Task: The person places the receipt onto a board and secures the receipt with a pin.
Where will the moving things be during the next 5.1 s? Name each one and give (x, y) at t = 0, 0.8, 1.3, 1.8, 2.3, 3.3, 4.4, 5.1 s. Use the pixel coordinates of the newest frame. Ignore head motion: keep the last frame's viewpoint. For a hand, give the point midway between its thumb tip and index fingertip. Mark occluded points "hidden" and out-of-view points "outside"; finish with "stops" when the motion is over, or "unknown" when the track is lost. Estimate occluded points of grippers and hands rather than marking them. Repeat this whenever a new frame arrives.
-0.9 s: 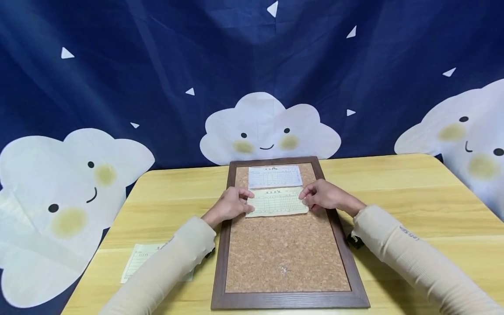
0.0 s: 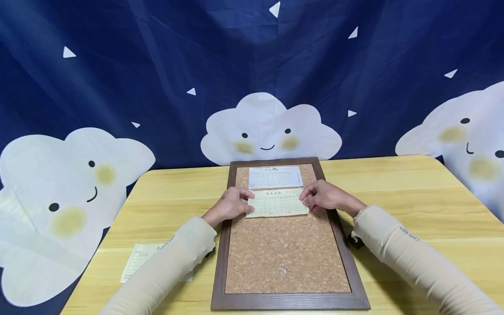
right hand: (302, 203) (302, 205) (303, 205) (302, 206) (302, 206) (313, 201) (375, 213) (379, 232)

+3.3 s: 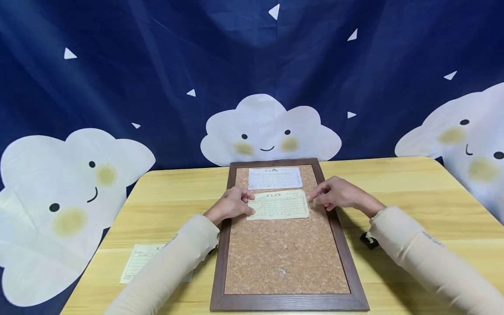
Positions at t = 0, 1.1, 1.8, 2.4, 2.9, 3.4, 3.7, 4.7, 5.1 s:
small metal thumbtack: hidden (377, 227) (377, 227) (376, 229) (373, 226) (371, 221) (373, 217) (352, 207) (340, 202)
right hand: (313, 202) (374, 214) (378, 233) (377, 232) (374, 229) (374, 224) (375, 223) (354, 210) (340, 205)

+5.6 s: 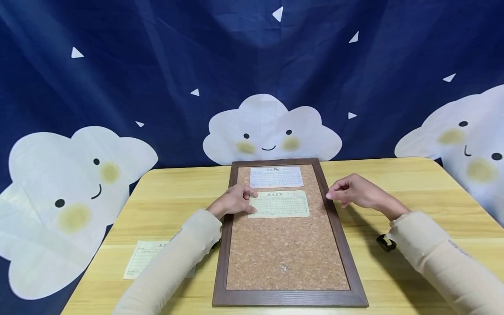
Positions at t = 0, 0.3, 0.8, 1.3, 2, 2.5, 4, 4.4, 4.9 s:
small metal thumbtack: (328, 196) (327, 192) (323, 189) (317, 186) (310, 181) (301, 179) (289, 179) (286, 180) (283, 183)
right hand: (328, 199) (327, 195) (324, 192) (316, 188) (309, 183) (301, 181) (288, 180) (285, 181) (283, 183)

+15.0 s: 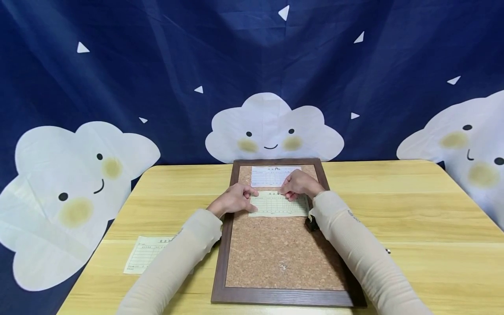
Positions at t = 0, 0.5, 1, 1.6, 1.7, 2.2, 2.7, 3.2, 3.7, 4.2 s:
left hand: (256, 205) (256, 205) (257, 205) (256, 203) (256, 203) (249, 199) (233, 197) (225, 205) (217, 211) (208, 217)
right hand: (279, 194) (279, 194) (280, 194) (284, 192) (285, 192) (289, 192) (298, 197) (305, 200) (315, 208) (327, 217)

